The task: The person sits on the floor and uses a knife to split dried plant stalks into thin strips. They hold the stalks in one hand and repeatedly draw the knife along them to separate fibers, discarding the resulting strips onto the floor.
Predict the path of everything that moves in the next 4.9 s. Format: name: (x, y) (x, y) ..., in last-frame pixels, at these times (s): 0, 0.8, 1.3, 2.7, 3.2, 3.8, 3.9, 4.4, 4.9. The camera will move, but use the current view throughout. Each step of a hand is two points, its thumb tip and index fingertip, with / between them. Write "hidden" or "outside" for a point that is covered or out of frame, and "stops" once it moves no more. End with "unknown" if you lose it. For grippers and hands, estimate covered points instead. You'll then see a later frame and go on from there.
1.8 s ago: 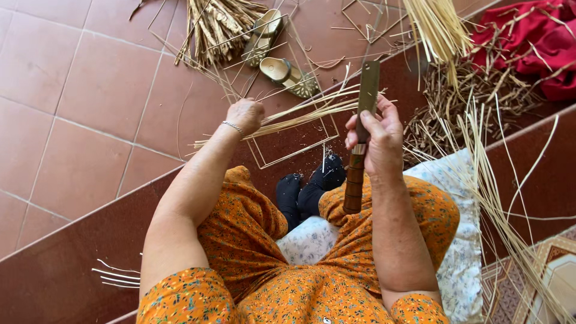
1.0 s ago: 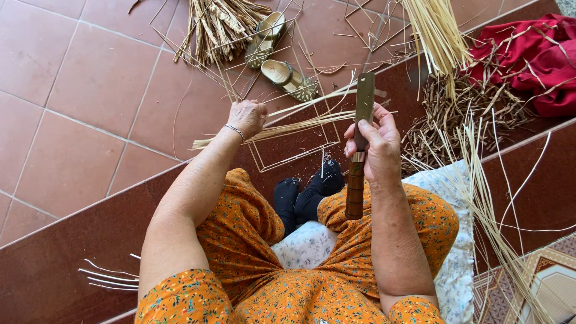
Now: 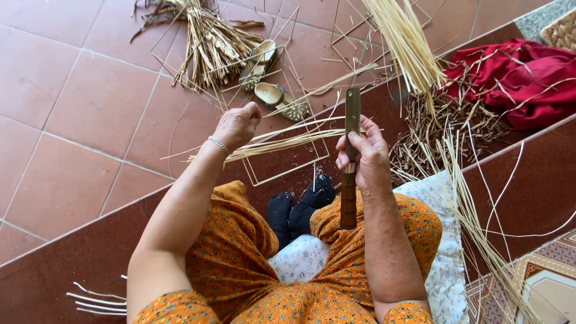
wooden-handled knife: (350, 157) (360, 146) (344, 154) (346, 156) (346, 158) (327, 161) (325, 164) (357, 150) (342, 155)
long pale plant strip: (279, 110) (373, 90) (374, 94) (387, 79) (392, 79) (396, 92) (407, 91) (395, 96) (407, 89)
left hand: (255, 118)/(256, 117) (273, 139)/(276, 134) (274, 118)/(276, 123) (295, 145)/(299, 150) (290, 148)/(294, 150) (298, 135)/(301, 130) (300, 135)/(302, 128) (274, 135)/(277, 131) (295, 130)/(295, 125)
right hand: (352, 133)/(352, 117) (356, 121)/(353, 96) (338, 136)/(334, 115) (339, 138)/(335, 121) (340, 138)/(335, 122) (320, 142)/(318, 123) (319, 144)/(317, 127) (356, 127)/(357, 107) (338, 134)/(338, 116)

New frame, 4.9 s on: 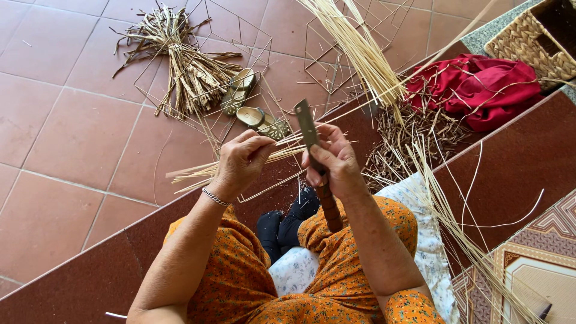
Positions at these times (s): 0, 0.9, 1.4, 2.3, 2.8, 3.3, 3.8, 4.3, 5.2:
wooden-handled knife: (319, 166) (321, 164) (319, 163) (310, 169) (313, 167) (317, 164) (325, 161) stops
long pale plant strip: (369, 103) (377, 109) (352, 116) (314, 133) (307, 135) (310, 129) (314, 132) (305, 135) (297, 139)
left hand: (274, 146)/(274, 141) (272, 152)/(271, 148) (266, 153)/(266, 149) (274, 150)/(278, 143) (270, 148)/(273, 141) (271, 144)/(270, 137) (263, 152)/(268, 156) (259, 153)/(262, 158) (267, 155)/(271, 157)
right hand: (313, 146)/(312, 130) (313, 146)/(310, 133) (311, 146)/(308, 136) (303, 151)/(299, 138) (307, 150)/(304, 136) (310, 147)/(307, 128) (317, 144)/(314, 133) (320, 141)/(318, 132) (315, 143)/(311, 131)

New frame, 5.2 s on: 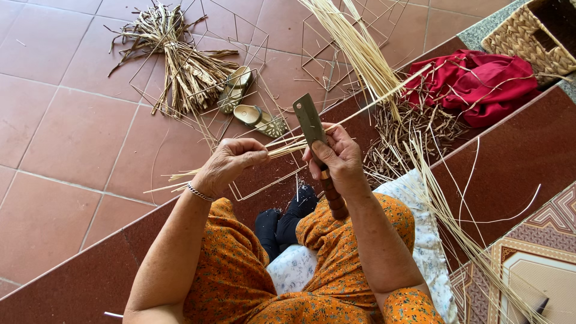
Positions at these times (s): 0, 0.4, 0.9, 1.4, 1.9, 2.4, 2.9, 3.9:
wooden-handled knife: (321, 157) (315, 162) (302, 171) (322, 160) (327, 156) (305, 169) (334, 153) (349, 145)
long pale plant strip: (295, 138) (283, 142) (270, 147) (268, 147) (256, 151) (217, 168) (200, 174) (223, 154)
left hand: (265, 154)/(269, 156) (259, 152)/(264, 155) (272, 154)/(273, 151) (265, 154)/(266, 153) (256, 153)/(259, 152) (270, 153)/(271, 149) (259, 152)/(259, 149) (251, 143)/(253, 139)
right hand: (313, 142)/(309, 129) (308, 146)/(303, 140) (293, 157)/(289, 141) (317, 141)/(314, 133) (321, 137)/(319, 132) (299, 152)/(296, 143) (335, 130)/(333, 120) (352, 119)/(352, 103)

